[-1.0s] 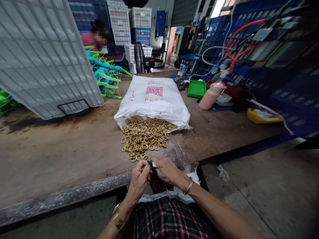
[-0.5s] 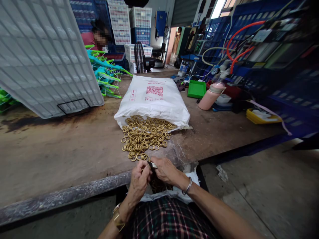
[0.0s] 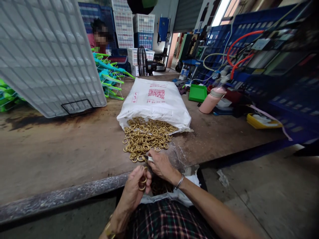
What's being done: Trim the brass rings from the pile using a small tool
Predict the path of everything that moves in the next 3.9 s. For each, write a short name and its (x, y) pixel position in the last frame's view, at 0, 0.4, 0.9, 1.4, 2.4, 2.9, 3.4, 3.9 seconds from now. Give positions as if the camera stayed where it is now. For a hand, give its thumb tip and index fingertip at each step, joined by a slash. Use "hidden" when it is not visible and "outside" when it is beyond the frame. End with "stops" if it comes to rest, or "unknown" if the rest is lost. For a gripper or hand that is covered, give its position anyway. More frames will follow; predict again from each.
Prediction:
small white-handled trimming knife: (150, 159) (150, 157) (161, 153) (164, 153) (157, 162) (156, 161) (157, 153) (159, 155)
bunch of brass rings: (143, 183) (140, 180) (141, 168) hidden hidden hidden hidden (148, 171)
left hand: (147, 168)/(147, 174) (144, 167)/(144, 166) (150, 161)/(149, 159) (154, 161)/(156, 161) (154, 157)/(154, 163) (154, 158)/(152, 164) (153, 160)/(152, 168) (150, 157)/(151, 163)
right hand: (150, 159)/(149, 157) (150, 159)/(149, 156) (154, 158)/(155, 158) (157, 155)/(157, 158) (160, 164)/(156, 163) (159, 164)/(156, 161) (162, 158)/(159, 156) (151, 158)/(153, 166)

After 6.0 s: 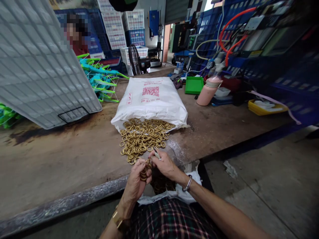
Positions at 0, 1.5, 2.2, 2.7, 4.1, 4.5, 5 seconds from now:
small white-handled trimming knife: (157, 155) (152, 151) (159, 152) (159, 154) (158, 154) (154, 151) (160, 151)
bunch of brass rings: (144, 174) (139, 172) (142, 164) (151, 171) (153, 176) (143, 177) (145, 170)
brass ring: (149, 162) (140, 161) hidden hidden hidden hidden hidden
brass ring: hidden hidden (150, 157) (152, 161) (152, 163) hidden hidden
left hand: (147, 162)/(145, 165) (141, 159)/(141, 164) (151, 158)/(151, 162) (152, 158)/(153, 164) (151, 163)/(150, 170) (145, 161)/(146, 166) (147, 156)/(146, 160)
right hand: (151, 157)/(150, 161) (155, 153)/(152, 150) (152, 155)/(154, 160) (153, 156)/(155, 159) (160, 157)/(156, 156) (157, 152)/(154, 149) (155, 151)/(154, 154)

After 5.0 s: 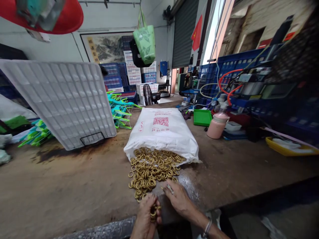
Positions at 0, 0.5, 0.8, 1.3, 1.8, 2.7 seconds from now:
small white-handled trimming knife: (170, 189) (170, 189) (170, 185) (172, 192) (167, 200) (171, 192)
bunch of brass rings: (154, 212) (161, 204) (162, 203) (165, 218) (162, 211) (167, 228)
brass ring: (163, 188) (162, 192) (162, 190) (164, 198) (163, 197) (164, 209)
left hand: (157, 193)/(155, 199) (164, 189)/(163, 197) (162, 192)/(162, 196) (165, 198)/(164, 207) (162, 196)/(161, 203) (166, 207)/(163, 218)
right hand: (164, 188)/(164, 192) (163, 187)/(164, 194) (163, 186)/(166, 195) (165, 192)/(169, 200) (169, 203)/(164, 201) (175, 196)/(172, 193)

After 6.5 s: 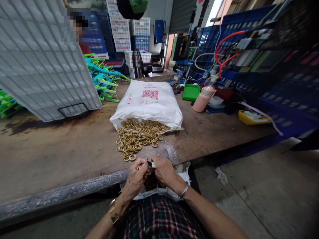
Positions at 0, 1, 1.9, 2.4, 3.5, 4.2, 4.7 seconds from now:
small white-handled trimming knife: (153, 165) (158, 144) (153, 154) (153, 153) (149, 160) (151, 153) (151, 156)
brass ring: hidden (156, 147) (147, 155) (146, 156) (144, 158) (145, 156) (143, 160)
right hand: (156, 167)/(152, 164) (158, 145)/(157, 143) (148, 152)/(147, 156) (147, 154)/(150, 159) (152, 163)/(148, 163) (144, 155)/(146, 165) (145, 155)/(146, 159)

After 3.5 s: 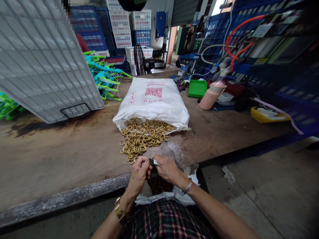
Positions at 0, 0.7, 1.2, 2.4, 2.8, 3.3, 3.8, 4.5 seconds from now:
small white-handled trimming knife: (155, 162) (157, 155) (157, 159) (156, 156) (155, 163) (153, 164) (153, 164) (151, 158)
left hand: (150, 159)/(149, 163) (150, 160)/(150, 164) (148, 161)/(147, 165) (148, 165)/(149, 165) (147, 163)/(146, 166) (148, 163)/(145, 167) (148, 164)/(145, 168) (148, 166)/(145, 170)
right hand: (158, 165)/(154, 165) (150, 158)/(152, 168) (151, 158)/(152, 163) (150, 158)/(148, 161) (155, 164)/(152, 166) (157, 165)/(152, 164) (157, 165)/(152, 164) (154, 161)/(151, 162)

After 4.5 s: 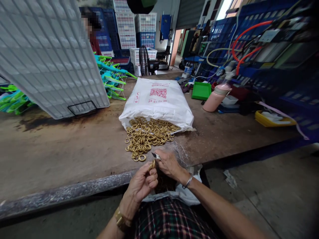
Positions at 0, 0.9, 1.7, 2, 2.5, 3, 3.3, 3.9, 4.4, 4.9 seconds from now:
small white-handled trimming knife: (157, 156) (154, 165) (157, 159) (155, 150) (156, 145) (163, 151) (163, 150) (159, 149) (155, 157) (160, 147)
brass ring: (154, 164) (150, 163) (152, 168) (153, 169) (144, 176) hidden hidden hidden hidden (148, 174)
left hand: (154, 163)/(151, 167) (149, 162)/(146, 168) (152, 167)/(149, 171) (153, 168)/(154, 167) (146, 163)/(145, 169) (151, 151)/(150, 154) (154, 153)/(152, 156) (152, 154)/(152, 160) (151, 152)/(151, 159) (152, 158)/(152, 165)
right hand: (159, 159)/(156, 160) (158, 165)/(154, 166) (161, 162)/(157, 160) (156, 153)/(152, 149) (153, 145)/(151, 147) (156, 151)/(156, 155) (155, 149)/(157, 159) (153, 149)/(155, 155) (159, 160)/(155, 159) (161, 150)/(158, 149)

